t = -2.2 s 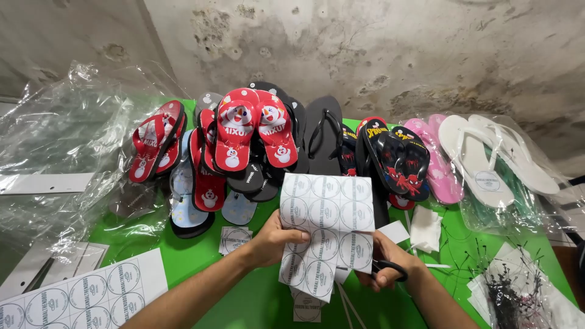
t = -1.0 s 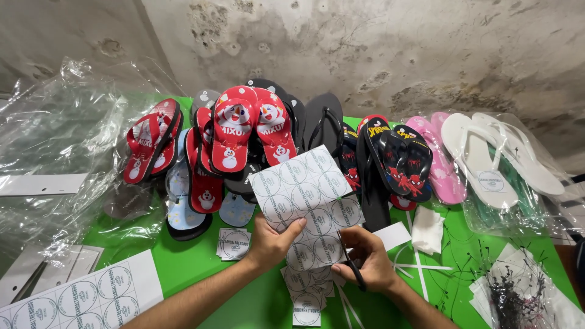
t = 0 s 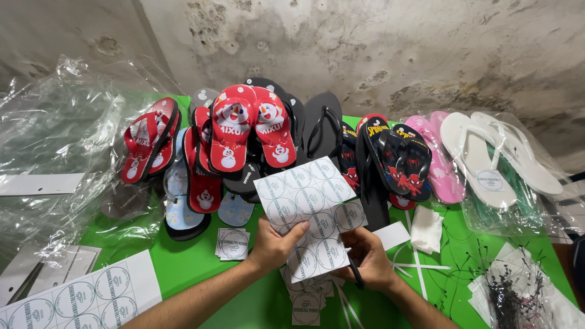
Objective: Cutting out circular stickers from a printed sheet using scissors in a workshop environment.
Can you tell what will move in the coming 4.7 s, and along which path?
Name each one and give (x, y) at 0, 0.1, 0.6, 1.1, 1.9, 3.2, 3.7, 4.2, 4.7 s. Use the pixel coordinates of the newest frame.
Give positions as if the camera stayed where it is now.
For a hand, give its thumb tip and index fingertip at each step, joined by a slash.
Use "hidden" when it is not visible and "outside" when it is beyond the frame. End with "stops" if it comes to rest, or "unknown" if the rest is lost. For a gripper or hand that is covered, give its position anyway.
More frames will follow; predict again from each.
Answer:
left hand: (308, 223)/(310, 212) (308, 224)/(311, 214) (307, 223)/(305, 232) (308, 219)/(309, 224) (309, 220)/(312, 211) (314, 224)/(301, 239) (314, 226)/(315, 222) (314, 225)/(314, 224) (314, 224)/(311, 232)

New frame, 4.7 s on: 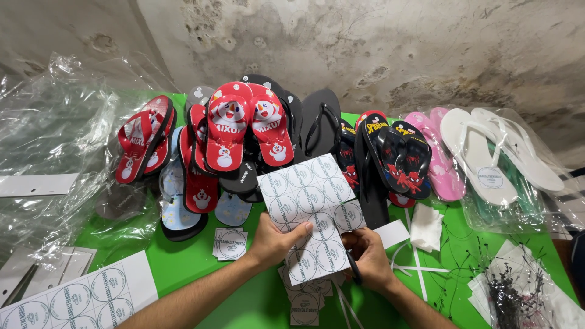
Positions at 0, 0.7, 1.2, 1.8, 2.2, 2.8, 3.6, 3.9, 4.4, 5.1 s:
left hand: (313, 223)/(310, 231) (312, 224)/(306, 234) (312, 224)/(312, 225) (315, 228)/(317, 221) stops

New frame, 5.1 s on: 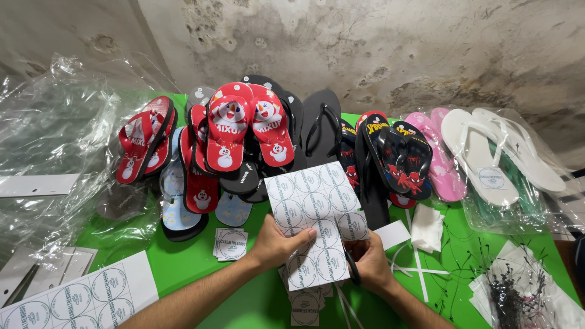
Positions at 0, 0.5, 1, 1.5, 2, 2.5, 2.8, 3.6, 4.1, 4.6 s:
black-handled scissors: (351, 265) (352, 265) (352, 261) (358, 285) (352, 248) (352, 251) (349, 254) (356, 264) stops
left hand: (315, 230)/(318, 222) (316, 231)/(318, 221) (314, 229)/(316, 223) (309, 227)/(308, 229) (302, 224)/(308, 220) (307, 220)/(313, 221) (312, 227)/(318, 221) (319, 236)/(321, 229) stops
right hand: (326, 262)/(328, 234) (326, 260)/(329, 230) (327, 259)/(330, 249) (352, 305)/(347, 305) (335, 262)/(339, 246) (334, 255)/(339, 241) (332, 258)/(332, 240) (334, 255)/(334, 240) (332, 255)/(330, 237) (329, 259)/(326, 231)

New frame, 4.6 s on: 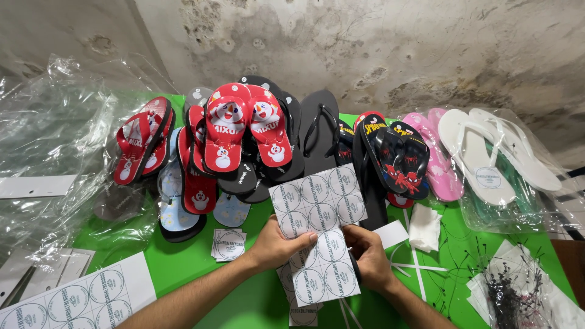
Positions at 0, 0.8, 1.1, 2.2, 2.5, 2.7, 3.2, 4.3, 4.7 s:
left hand: (315, 236)/(318, 223) (316, 235)/(317, 219) (316, 235)/(317, 219) (313, 228)/(309, 230) (314, 232)/(311, 235) (315, 235)/(313, 231) (316, 236)/(310, 238) (315, 234)/(303, 243) (316, 236)/(298, 245)
right hand: (327, 259)/(324, 231) (327, 258)/(322, 230) (325, 259)/(322, 231) (325, 261)/(323, 234) (328, 262)/(322, 239) (329, 264)/(327, 244) (329, 264)/(326, 243) (327, 264)/(323, 239) (327, 264)/(323, 238)

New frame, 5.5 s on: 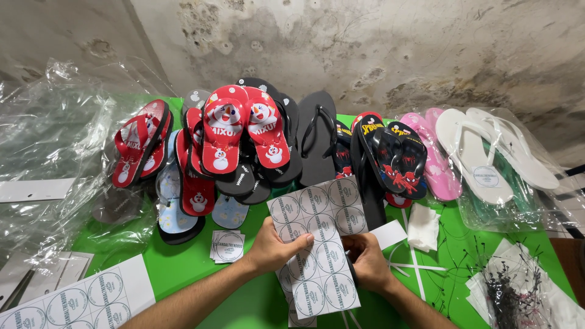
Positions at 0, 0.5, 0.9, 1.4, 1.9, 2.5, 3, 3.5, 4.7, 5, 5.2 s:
left hand: (313, 235)/(304, 241) (313, 235)/(308, 237) (311, 233)/(306, 237) (313, 234)/(294, 244) (315, 237)/(293, 249) (315, 238)/(308, 241) (316, 238)/(314, 231) (317, 237)/(316, 229) (319, 242)/(320, 234) stops

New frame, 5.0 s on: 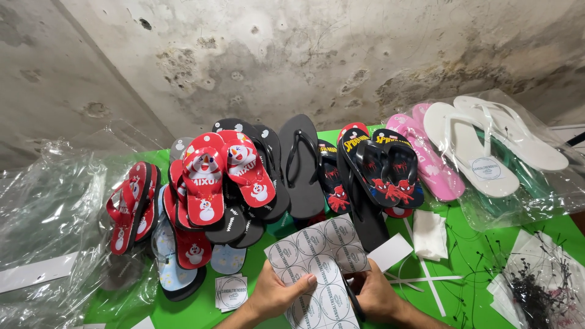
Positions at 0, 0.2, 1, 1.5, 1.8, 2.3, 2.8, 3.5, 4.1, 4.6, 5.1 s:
printed sticker sheet: (317, 273) (318, 272) (317, 273) (317, 272) (316, 272) (317, 271) (329, 265) (321, 255) (305, 252) (298, 256) (288, 251)
black-handled scissors: (351, 294) (352, 295) (351, 296) (351, 295) (351, 296) (352, 294) (360, 289) (355, 284) (376, 254) (366, 257) (358, 264)
left hand: (315, 276)/(317, 266) (315, 276)/(317, 266) (315, 276)/(315, 258) (316, 275)/(317, 266) (316, 275)/(317, 267) (313, 278)/(314, 258) (315, 312)/(325, 284) (309, 284)/(307, 282) (261, 253)/(296, 246) (278, 310)/(278, 315) unknown
right hand: (324, 303)/(317, 270) (325, 303)/(318, 269) (324, 300)/(319, 277) (324, 299)/(317, 276) (324, 298)/(316, 272) (327, 293)/(323, 279) (330, 286)/(328, 261) (330, 289)/(328, 277) (356, 252)/(359, 230) (345, 264)/(342, 226) (336, 274)/(333, 236)

